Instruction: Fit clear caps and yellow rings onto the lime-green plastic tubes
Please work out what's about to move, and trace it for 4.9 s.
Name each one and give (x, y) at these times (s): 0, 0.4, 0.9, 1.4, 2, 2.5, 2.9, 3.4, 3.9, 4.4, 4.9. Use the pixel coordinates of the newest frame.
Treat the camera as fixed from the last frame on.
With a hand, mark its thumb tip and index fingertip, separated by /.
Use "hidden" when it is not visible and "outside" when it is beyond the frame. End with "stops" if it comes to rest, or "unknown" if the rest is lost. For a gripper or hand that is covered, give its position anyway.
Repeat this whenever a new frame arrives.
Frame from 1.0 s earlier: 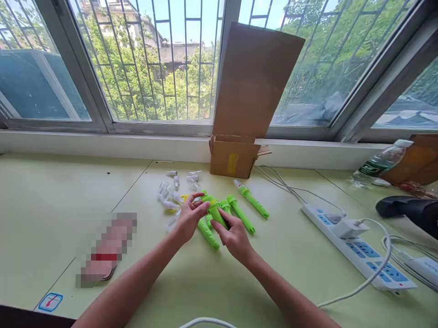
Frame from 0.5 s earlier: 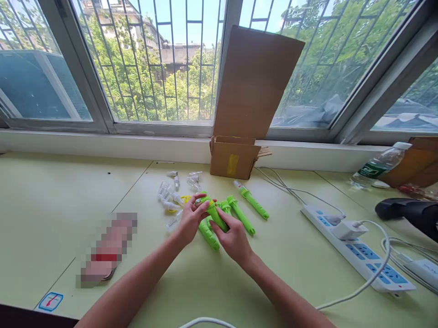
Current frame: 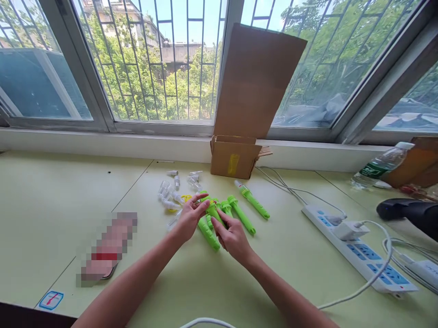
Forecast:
left hand: (210, 202)/(209, 195) (208, 201)/(209, 194) (208, 201)/(213, 197) (211, 206)/(214, 201) stops

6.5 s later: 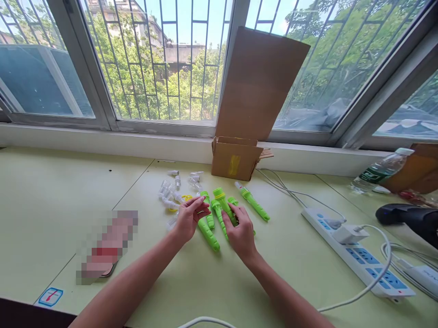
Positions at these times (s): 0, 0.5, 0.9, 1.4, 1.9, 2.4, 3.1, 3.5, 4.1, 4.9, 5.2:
left hand: (204, 200)/(205, 199) (205, 201)/(205, 202) (201, 199)/(203, 201) (200, 200)/(200, 198) (204, 201)/(202, 201) (199, 195)/(198, 201) (218, 224)/(219, 228) (206, 210)/(204, 209) (203, 206)/(193, 204) (200, 205)/(196, 202) (190, 204)/(198, 196)

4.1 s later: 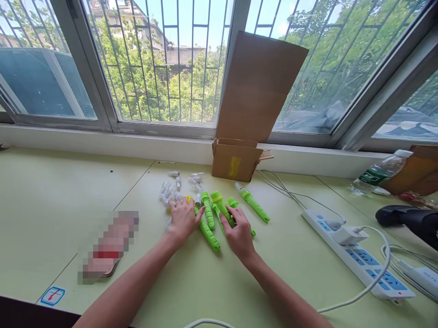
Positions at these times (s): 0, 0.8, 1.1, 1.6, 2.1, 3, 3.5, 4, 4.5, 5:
lime-green plastic tube: (224, 210) (224, 209) (224, 210) (223, 209) (223, 209) (213, 216) stops
yellow plastic ring: (218, 200) (218, 199) (218, 200) (218, 199) (217, 200) (206, 208) stops
clear cap with white base: hidden hidden hidden (201, 196) (196, 199) (193, 201) (194, 200) stops
left hand: (204, 207)/(193, 205) (200, 206)/(197, 203) (190, 205)/(198, 197) (200, 203)/(202, 197) (192, 195)/(191, 203) (184, 189)/(184, 205) (186, 189)/(188, 201) (186, 188)/(192, 194) (188, 188)/(192, 192) (198, 194)/(198, 193)
right hand: (222, 214)/(223, 207) (221, 214)/(222, 207) (222, 215)/(222, 207) (222, 214)/(223, 206) (221, 215)/(222, 207) (216, 225)/(212, 212) stops

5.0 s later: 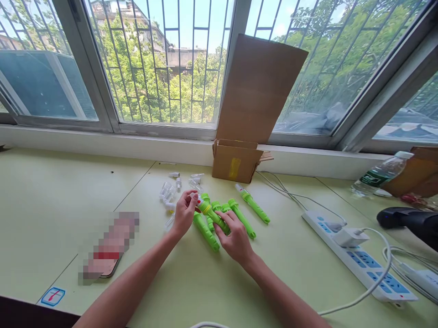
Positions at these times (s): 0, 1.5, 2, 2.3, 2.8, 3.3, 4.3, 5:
yellow plastic ring: (207, 209) (215, 206) (216, 206) (216, 206) (216, 205) (211, 207) (205, 209) (203, 214)
clear cap with white base: (196, 200) (204, 196) (206, 195) (205, 195) (205, 194) (200, 198) (195, 201) (192, 212)
left hand: (198, 195)/(198, 193) (198, 200)/(196, 206) (190, 224)/(191, 217) (197, 209)/(194, 210) (201, 204)/(193, 192) (191, 200)/(199, 194) (194, 196)/(191, 193) (190, 194)/(192, 199)
right hand: (217, 225)/(214, 213) (219, 220)/(218, 213) (220, 219)/(219, 214) (220, 219)/(219, 212) (220, 220)/(219, 213) (219, 223)/(217, 211) (219, 224)/(218, 209) (232, 215)/(226, 209)

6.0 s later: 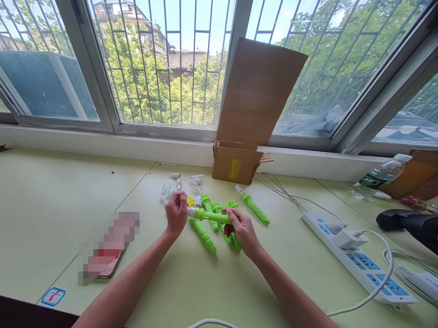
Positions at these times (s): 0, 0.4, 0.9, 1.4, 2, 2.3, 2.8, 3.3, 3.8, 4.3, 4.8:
right hand: (228, 211)/(221, 212) (224, 218)/(222, 209) (224, 217)/(224, 206) (225, 215)/(225, 205) (224, 215)/(223, 207) (221, 218)/(221, 207) (223, 217)/(220, 210) (226, 226)/(220, 220) (221, 219)/(219, 225) (221, 225)/(216, 217) (223, 230)/(217, 220)

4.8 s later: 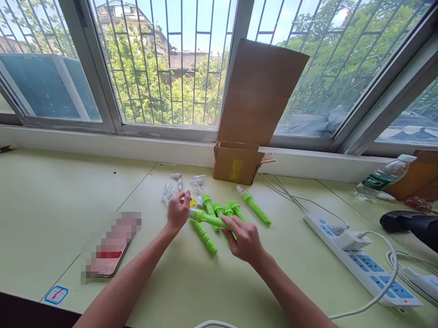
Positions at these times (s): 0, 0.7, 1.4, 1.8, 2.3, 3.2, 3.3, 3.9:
left hand: (191, 192)/(192, 204) (188, 199)/(187, 203) (191, 192)/(191, 204) (190, 193)/(187, 203) (192, 200)/(189, 204) (190, 192)/(186, 208) (189, 192)/(184, 208) (193, 198)/(183, 213)
right hand: (224, 230)/(218, 221) (219, 223)/(219, 234) (224, 229)/(218, 218) (221, 228)/(216, 218) (219, 225)/(214, 231) (219, 228)/(217, 221) (218, 227)/(216, 225) (221, 225)/(222, 234)

